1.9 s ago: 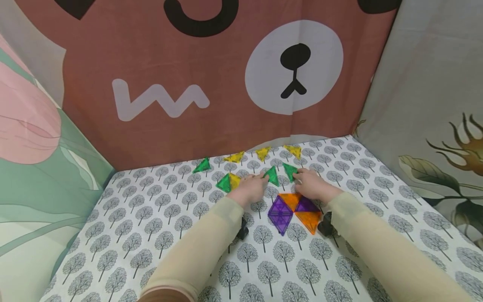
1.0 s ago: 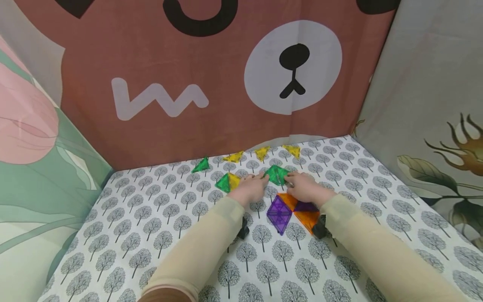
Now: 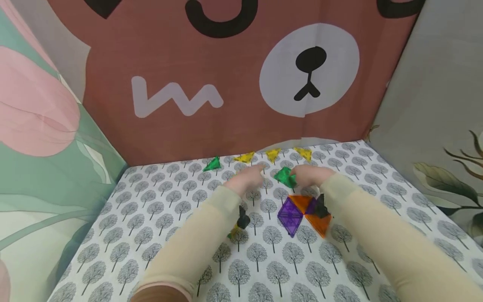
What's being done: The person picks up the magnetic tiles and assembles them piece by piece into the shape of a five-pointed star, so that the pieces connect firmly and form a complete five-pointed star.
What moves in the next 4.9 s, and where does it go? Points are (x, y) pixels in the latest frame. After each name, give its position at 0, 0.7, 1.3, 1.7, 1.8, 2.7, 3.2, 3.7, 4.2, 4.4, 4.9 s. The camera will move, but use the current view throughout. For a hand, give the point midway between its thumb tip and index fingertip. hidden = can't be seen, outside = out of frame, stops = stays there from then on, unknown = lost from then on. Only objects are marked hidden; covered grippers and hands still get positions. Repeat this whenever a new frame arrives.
green triangular tile: (214, 164) (215, 162) (215, 163) (217, 165) (218, 164) (222, 165) (222, 164) (225, 164) stops
yellow triangular tile: (245, 158) (245, 158) (244, 158) (244, 160) (244, 161) (242, 162) (242, 162) (241, 162) (236, 163) stops
left hand: (262, 170) (216, 166) (219, 168) (220, 171) (220, 171) (219, 166) (222, 170) stops
right hand: (297, 177) (261, 163) (248, 163) (248, 165) (248, 166) (249, 164) (243, 168) (242, 168) stops

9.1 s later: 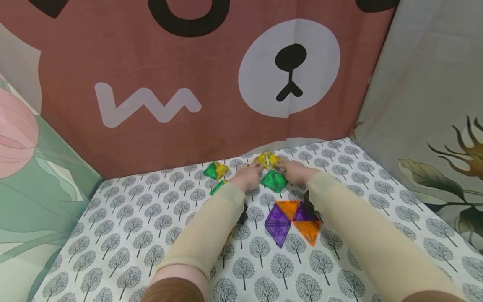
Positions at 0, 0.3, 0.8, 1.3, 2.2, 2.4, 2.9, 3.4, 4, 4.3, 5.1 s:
left hand: (262, 170) (262, 171) (262, 171) (266, 177) (260, 216) (261, 217) (263, 219) (264, 219) (269, 226) stops
right hand: (279, 168) (277, 167) (281, 165) (311, 187) (328, 217) (329, 217) (327, 217) (323, 218) (317, 222) (317, 224) (316, 226)

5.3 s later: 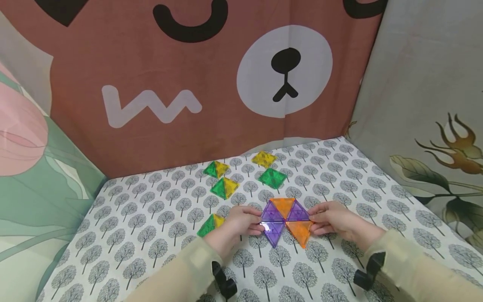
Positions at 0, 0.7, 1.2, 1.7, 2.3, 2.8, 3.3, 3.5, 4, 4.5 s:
purple and orange tile assembly: (286, 221) (283, 222) (282, 222) (281, 223) (280, 224) (280, 225) (281, 228) (274, 232) stops
left hand: (264, 218) (262, 221) (262, 221) (263, 222) (263, 223) (262, 227) (262, 230) (260, 230) (227, 217) (195, 224)
right hand: (311, 218) (308, 221) (307, 222) (306, 224) (304, 225) (304, 224) (306, 223) (307, 221) (282, 206) (245, 219)

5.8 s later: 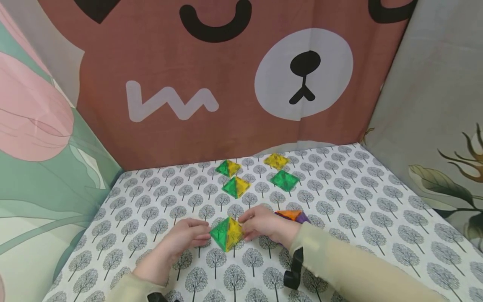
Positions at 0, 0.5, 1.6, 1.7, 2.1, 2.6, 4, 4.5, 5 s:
purple and orange tile assembly: (294, 218) (294, 218) (294, 218) (294, 218) (294, 218) (294, 218) (294, 218) (294, 218) (299, 232)
green and yellow tile diamond: (227, 234) (227, 235) (267, 223) (274, 221) (291, 204) (292, 203) (289, 206) stops
left hand: (210, 228) (216, 234) (251, 219) (257, 216) (274, 202) (279, 202) (279, 205) stops
right hand: (241, 226) (240, 227) (280, 214) (286, 212) (301, 200) (302, 200) (300, 203) (300, 203) (316, 212)

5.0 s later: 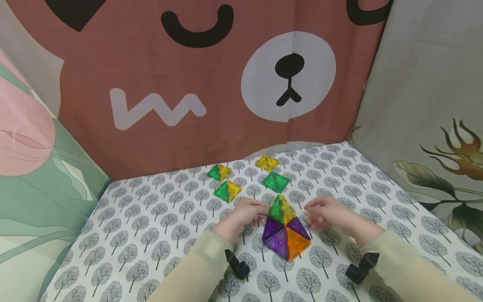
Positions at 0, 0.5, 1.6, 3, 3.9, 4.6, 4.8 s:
purple and orange tile assembly: (286, 235) (286, 235) (272, 238) stops
green and yellow tile diamond: (281, 210) (281, 210) (248, 233) stops
green and yellow tile diamond: (228, 191) (228, 191) (228, 191) (228, 191) (231, 201) (245, 204) (252, 203)
left hand: (272, 208) (270, 210) (237, 241) (210, 189) (217, 200) (233, 203) (239, 202)
right hand: (307, 212) (324, 232) (292, 205) (252, 179) (249, 191) (258, 197) (265, 197)

